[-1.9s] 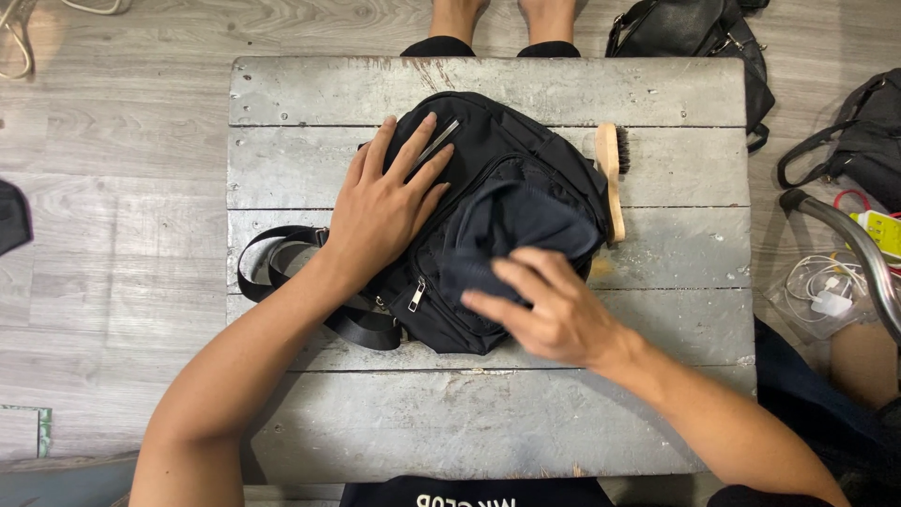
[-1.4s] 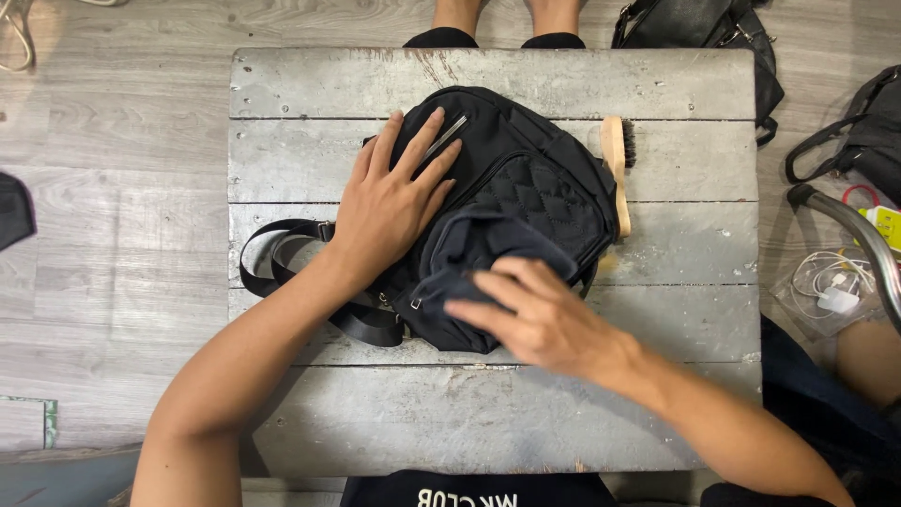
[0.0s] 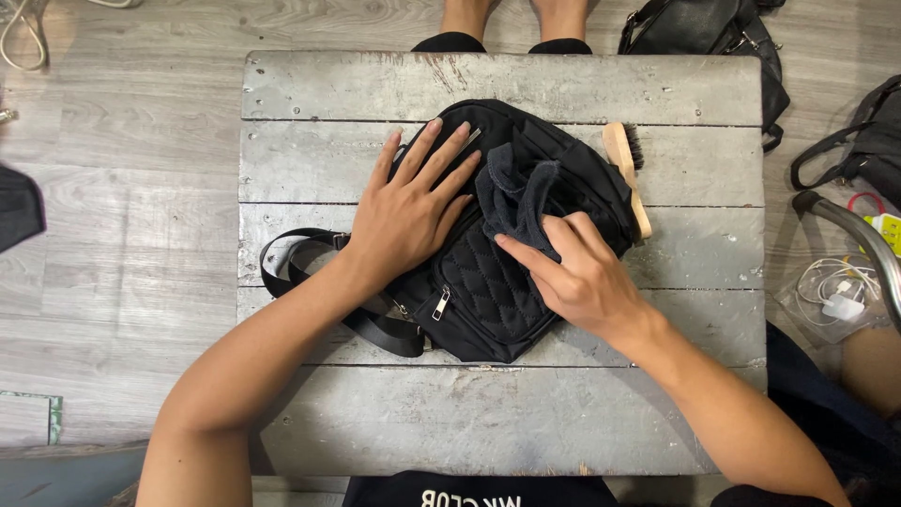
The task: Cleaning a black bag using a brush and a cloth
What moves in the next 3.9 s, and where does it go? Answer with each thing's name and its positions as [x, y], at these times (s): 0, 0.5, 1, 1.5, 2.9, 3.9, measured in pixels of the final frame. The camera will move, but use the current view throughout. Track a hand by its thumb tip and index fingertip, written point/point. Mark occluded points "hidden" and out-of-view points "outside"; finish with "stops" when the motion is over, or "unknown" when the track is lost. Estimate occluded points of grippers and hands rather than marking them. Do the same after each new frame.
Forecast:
dark blue cloth: [518, 201] [518, 200] [520, 200] [521, 200] [534, 183] [524, 200]
right hand: [530, 254]/[504, 239] [532, 253]/[503, 238] [533, 254]/[501, 238] [534, 259]/[508, 245] [551, 226]/[531, 226] [526, 274]/[503, 266]

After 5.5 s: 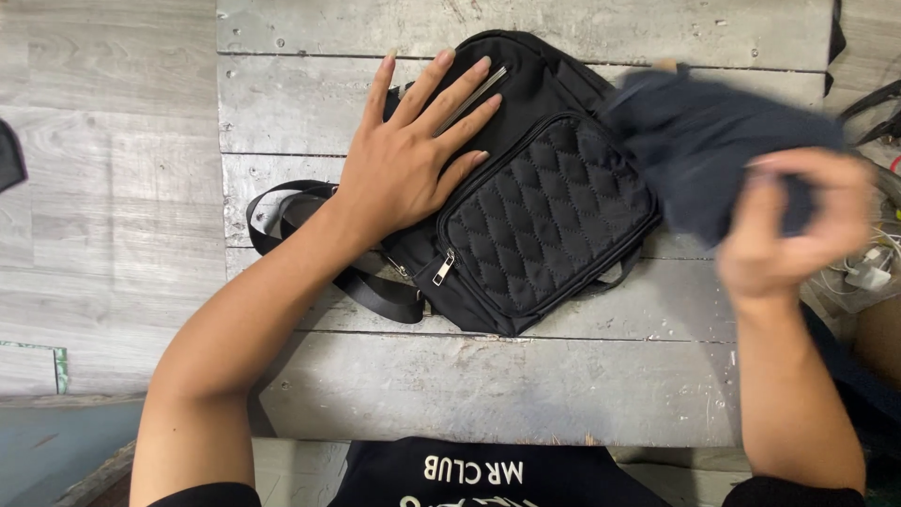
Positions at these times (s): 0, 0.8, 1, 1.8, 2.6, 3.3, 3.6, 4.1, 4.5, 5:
dark blue cloth: [718, 152] [750, 142] stops
wooden brush: [669, 125] [669, 125] [667, 128] [691, 139] [547, 215] [493, 285] [530, 234] [492, 289] [493, 289] [550, 218]
black quilted backpack: [510, 183] [517, 183] [515, 184] [517, 180] [503, 164] stops
left hand: [490, 154]/[499, 95] [489, 152]/[499, 95] [486, 153]/[497, 100] [488, 150]/[496, 95] [470, 136]/[477, 79] stops
right hand: [771, 168]/[769, 168] [691, 149]/[700, 141] [681, 155]/[683, 142] [736, 173]/[722, 151] [566, 235]/[570, 212] [518, 295]/[507, 264] [547, 260]/[537, 224] [532, 297]/[495, 282] [529, 300]/[496, 279] [556, 248]/[558, 203]

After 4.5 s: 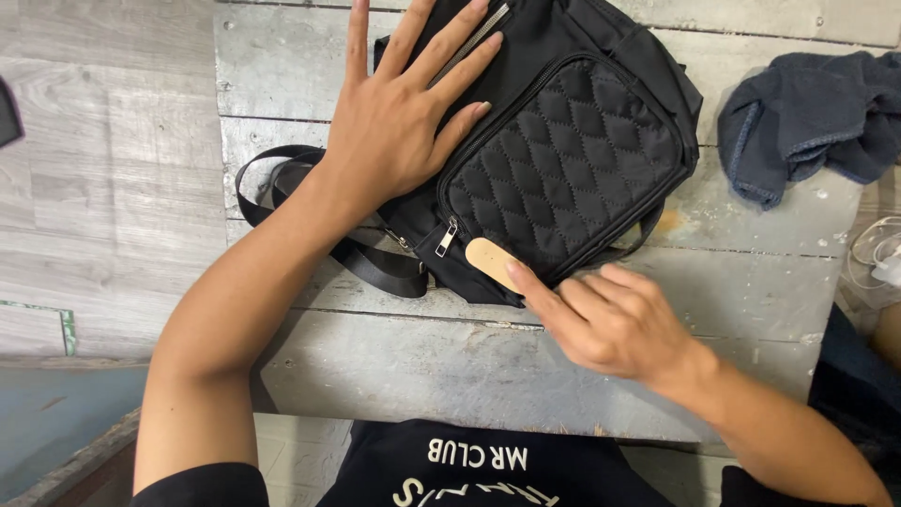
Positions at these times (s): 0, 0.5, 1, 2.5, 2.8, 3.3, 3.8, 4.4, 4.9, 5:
wooden brush: [510, 275] [576, 199] [585, 185] [580, 184] [566, 202] [600, 171] [601, 175] [560, 212] [591, 182] [575, 197]
left hand: [489, 102]/[501, 34] [492, 104]/[503, 34] [490, 105]/[501, 34] [483, 107]/[500, 59] [480, 112]/[500, 65] [484, 122]/[509, 80] stops
right hand: [547, 287]/[514, 265] [581, 233]/[587, 183] [579, 212]/[591, 160] [596, 207]/[590, 181] [582, 224]/[576, 197] [620, 191]/[614, 149] [615, 202]/[621, 169] [585, 228]/[577, 208] [612, 206]/[606, 175] [596, 223]/[588, 199]

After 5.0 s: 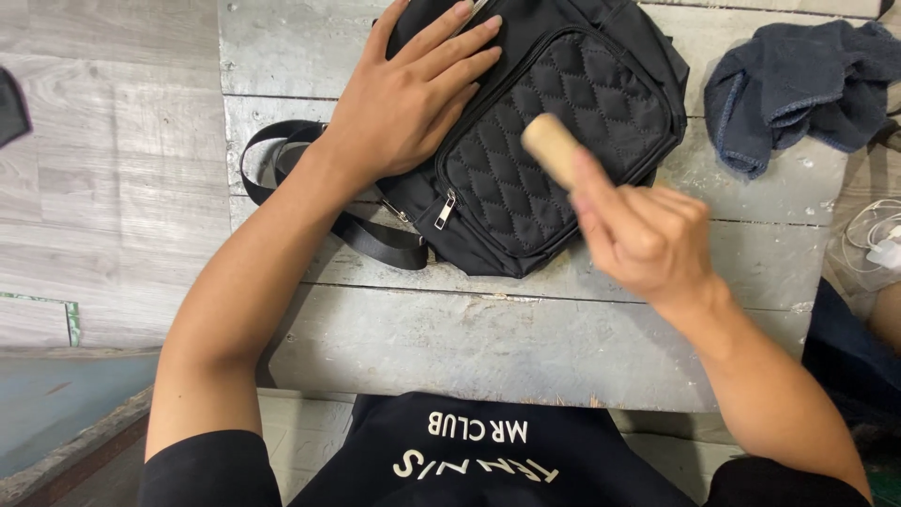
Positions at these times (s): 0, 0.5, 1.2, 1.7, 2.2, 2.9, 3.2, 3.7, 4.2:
wooden brush: [566, 162] [539, 195] [576, 168] [538, 202] [534, 209] [537, 197] [625, 122] [534, 192] [503, 206]
right hand: [587, 189]/[578, 161] [554, 220]/[543, 192] [591, 196]/[582, 150] [556, 228]/[547, 200] [556, 232]/[545, 204] [556, 227]/[544, 188] [634, 146]/[632, 115] [548, 223]/[535, 187] [523, 223]/[510, 202]

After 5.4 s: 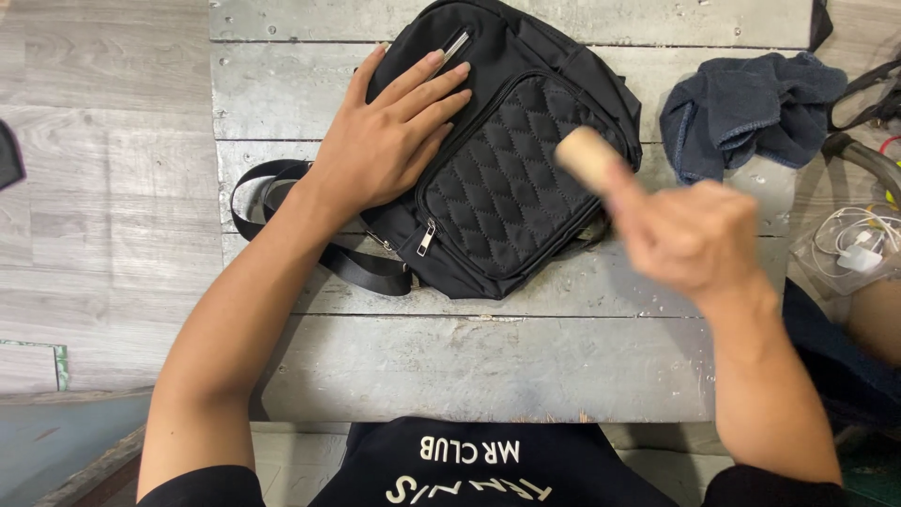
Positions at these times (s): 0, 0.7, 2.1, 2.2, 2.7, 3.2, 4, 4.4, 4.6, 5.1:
wooden brush: [601, 170] [501, 235] [490, 235] [515, 201] [570, 153] [482, 274] [499, 250] [523, 216] [520, 224] [487, 275]
black quilted backpack: [493, 149] [491, 150] [509, 182] [509, 182] [508, 178] [504, 173] [497, 160] [493, 157] stops
left hand: [449, 127]/[468, 93] [444, 129]/[466, 94] [467, 172]/[497, 135] [464, 173]/[497, 136] [465, 165]/[495, 131] [461, 160]/[492, 124] [453, 143]/[475, 102] [451, 140]/[471, 101] [450, 139]/[469, 96] [446, 137]/[467, 94]
right hand: [624, 191]/[616, 158] [533, 250]/[516, 229] [516, 247]/[493, 231] [535, 224]/[523, 186] [585, 173]/[579, 144] [509, 284]/[485, 273] [521, 269]/[508, 247] [538, 240]/[532, 209] [528, 248]/[517, 218] [521, 288]/[496, 273]

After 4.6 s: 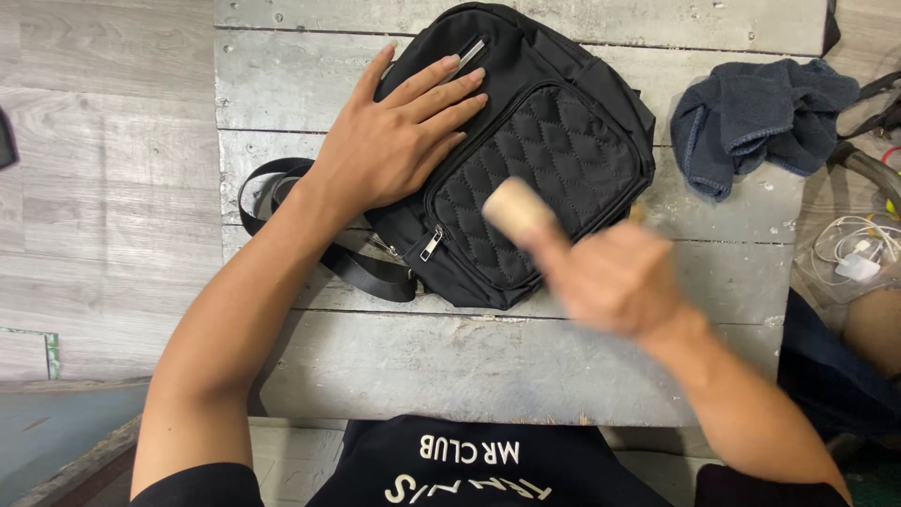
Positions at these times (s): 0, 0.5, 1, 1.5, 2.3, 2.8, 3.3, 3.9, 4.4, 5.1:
wooden brush: [531, 225] [496, 276] [614, 163] [554, 225] [515, 260] [562, 181] [555, 160] [545, 174] [520, 222] [606, 161]
left hand: [462, 136]/[483, 93] [458, 135]/[481, 91] [457, 133]/[482, 92] [457, 132]/[477, 89] [456, 125]/[478, 85] [455, 142]/[485, 99] [470, 155]/[501, 115] [469, 153]/[500, 113] [471, 150]/[496, 112] [461, 138]/[485, 98]
right hand: [538, 250]/[529, 220] [529, 291]/[506, 274] [642, 177]/[628, 153] [562, 249]/[554, 216] [535, 284]/[520, 264] [580, 202]/[564, 171] [573, 177]/[552, 141] [568, 192]/[556, 167] [550, 239]/[523, 222] [633, 181]/[609, 161]

